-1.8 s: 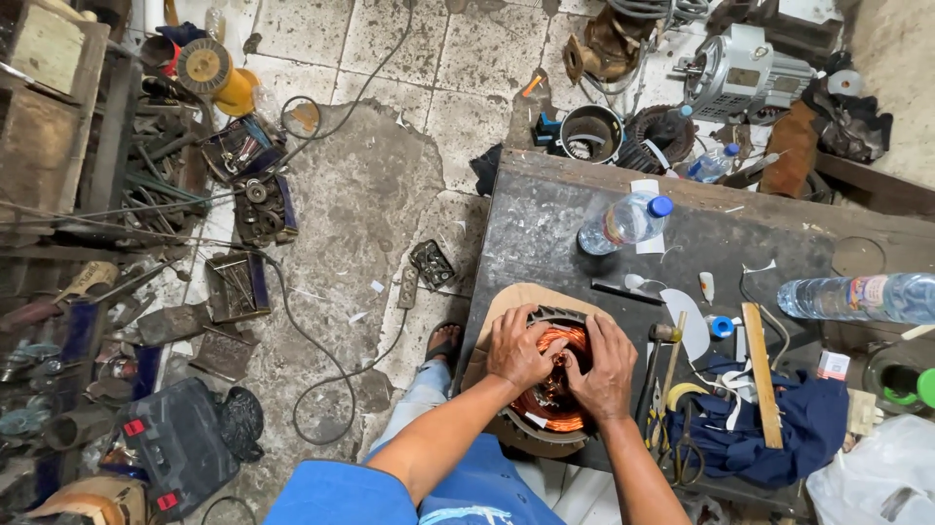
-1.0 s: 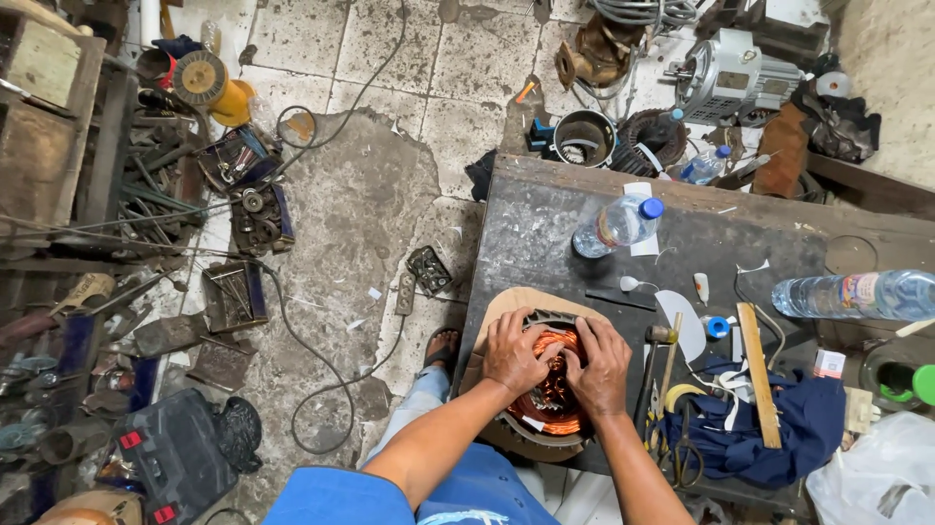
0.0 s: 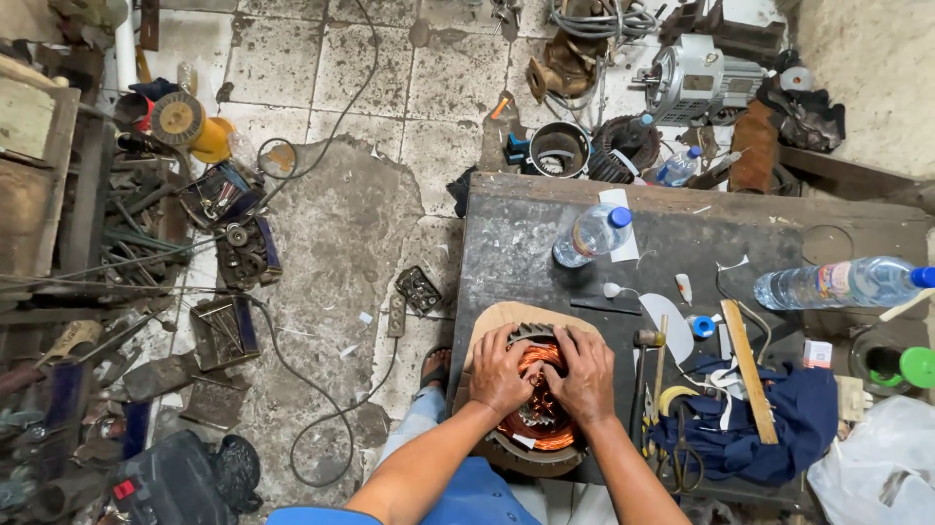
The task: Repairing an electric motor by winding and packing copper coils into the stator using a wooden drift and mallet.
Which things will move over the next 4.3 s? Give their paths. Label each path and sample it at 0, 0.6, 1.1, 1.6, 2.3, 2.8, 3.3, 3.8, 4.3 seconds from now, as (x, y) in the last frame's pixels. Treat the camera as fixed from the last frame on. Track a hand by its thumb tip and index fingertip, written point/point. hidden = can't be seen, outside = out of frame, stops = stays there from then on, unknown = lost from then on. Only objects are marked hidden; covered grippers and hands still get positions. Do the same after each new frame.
left hand: (539, 367)/(527, 348) (537, 368)/(528, 346) (532, 369)/(529, 343) (534, 370)/(529, 346) (532, 368)/(529, 346) (534, 372)/(530, 348) (519, 384)/(523, 356) (589, 410)/(575, 396) (581, 427)/(588, 396)
right hand: (546, 369)/(557, 330) (537, 365)/(557, 330) (539, 367)/(546, 326) (540, 369)/(546, 327) (540, 363)/(546, 327) (630, 385)/(642, 364) (611, 444)/(614, 426) (605, 449)/(606, 419) (604, 458)/(606, 421)

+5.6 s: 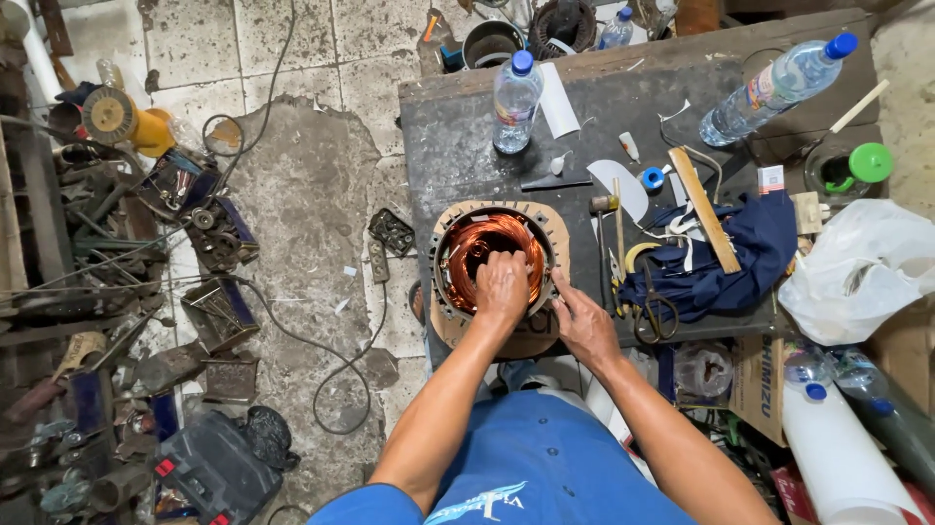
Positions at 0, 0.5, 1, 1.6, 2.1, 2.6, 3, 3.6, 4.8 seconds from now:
left hand: (531, 272)/(520, 270) (525, 275)/(523, 261) (527, 306)/(525, 278) (524, 308)/(517, 284) (521, 297)/(516, 275) (512, 288)/(510, 276) (515, 290)/(512, 281) (519, 286)/(519, 265) (500, 289)/(522, 269)
right hand: (558, 302)/(555, 268) (558, 303)/(555, 268) (558, 301)/(553, 272) (522, 280)/(525, 275) (525, 292)/(523, 278) (538, 249)/(536, 243) (536, 268)/(532, 257) (557, 258)/(548, 247) (515, 289)/(524, 279)

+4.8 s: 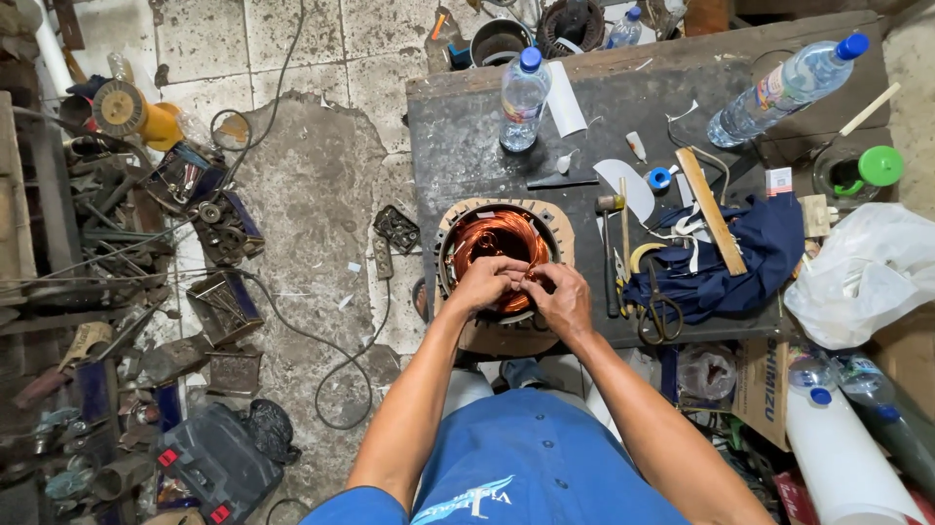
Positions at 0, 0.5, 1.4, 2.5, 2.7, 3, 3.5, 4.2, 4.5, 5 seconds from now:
left hand: (506, 285)/(528, 266) (523, 287)/(530, 272) (516, 293)/(530, 278) (522, 307)/(525, 292) (521, 305)/(522, 293) (519, 296)/(524, 292) (520, 291)/(524, 284) (528, 284)/(530, 277) (526, 282)/(528, 276) (519, 281)/(522, 279)
right hand: (521, 285)/(530, 275) (561, 261)/(558, 260) (538, 264)/(537, 254) (543, 291)/(525, 286) (541, 283)/(526, 277) (533, 277)/(527, 276) (546, 271)/(539, 268) (542, 268)/(541, 261) (543, 268)/(540, 261) (527, 276)/(563, 244)

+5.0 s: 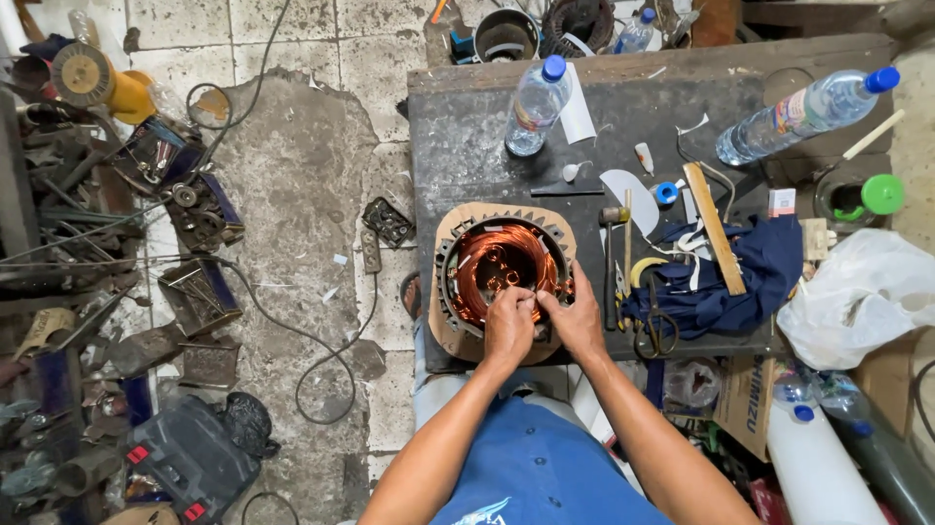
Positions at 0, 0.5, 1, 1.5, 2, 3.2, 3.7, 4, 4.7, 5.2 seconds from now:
left hand: (528, 300)/(531, 297) (526, 298)/(529, 293) (529, 304)/(535, 296) (531, 299)/(533, 293) (532, 307)/(539, 298) (493, 352)/(500, 346) (535, 316)/(536, 303) (534, 306)/(537, 302) (535, 304)/(536, 300) (532, 298)/(534, 294)
right hand: (538, 297)/(575, 263) (538, 291)/(573, 259) (569, 299)/(572, 261) (562, 285)/(564, 280) (563, 287)/(565, 284) (545, 318)/(526, 307) (557, 296)/(555, 275) (558, 292)/(556, 285) (554, 300)/(553, 291) (545, 311)/(544, 295)

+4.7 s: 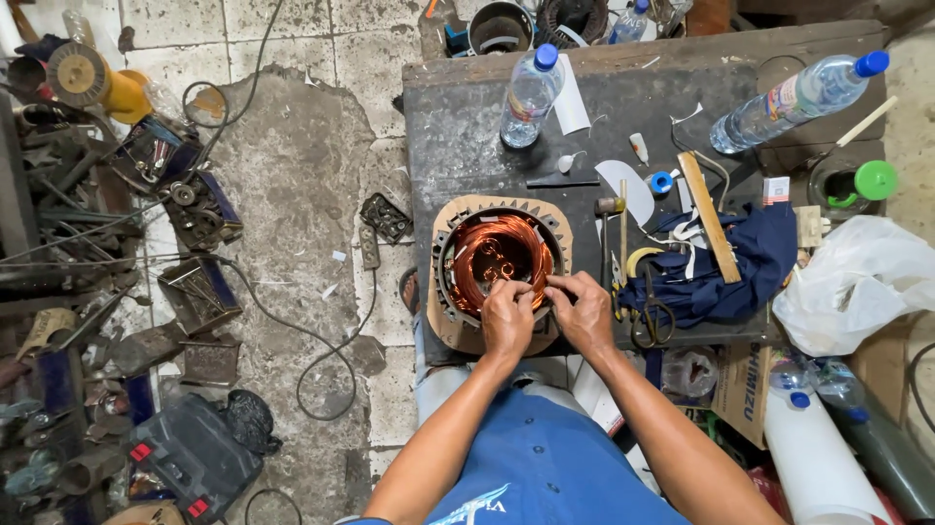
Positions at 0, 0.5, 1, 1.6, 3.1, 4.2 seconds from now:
left hand: (529, 295)/(530, 291) (527, 289)/(529, 285) (531, 286)/(534, 278) (508, 293)/(510, 287) (532, 325)/(526, 297) (536, 325)/(531, 295)
right hand: (548, 290)/(547, 281) (539, 302)/(538, 286) (537, 304)/(534, 285) (529, 293)/(534, 283) (543, 281)/(551, 273) (545, 269)/(552, 258)

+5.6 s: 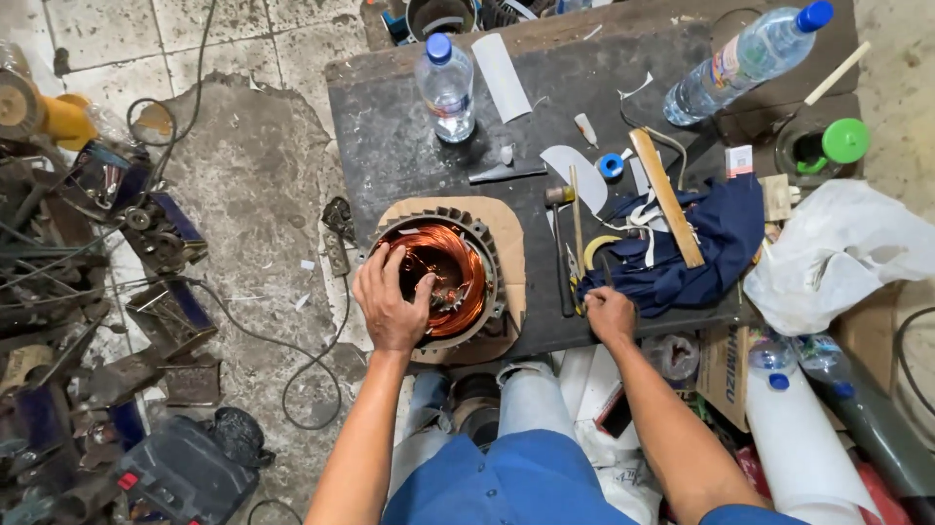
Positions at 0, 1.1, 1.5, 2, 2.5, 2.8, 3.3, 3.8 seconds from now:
motor stator with copper coils: (434, 281) (435, 276) (430, 286) (432, 290) (435, 294) (440, 285) (443, 325) (457, 325)
flat wooden stick: (666, 197) (669, 177) (666, 172) (654, 194) (637, 235) stops
left hand: (434, 275)/(402, 250) (385, 271)/(389, 251) (402, 290)/(389, 262) (402, 293)/(390, 264) (403, 298)/(394, 267) (403, 292)/(395, 263) (413, 305)/(422, 283) (428, 312)/(443, 290)
right hand: (588, 295)/(590, 291) (672, 225)/(688, 202) (678, 217)/(682, 207) (653, 233)/(679, 212) (463, 259)/(445, 228) (471, 251)/(459, 222) (487, 324)/(489, 283) (535, 321)/(532, 291)

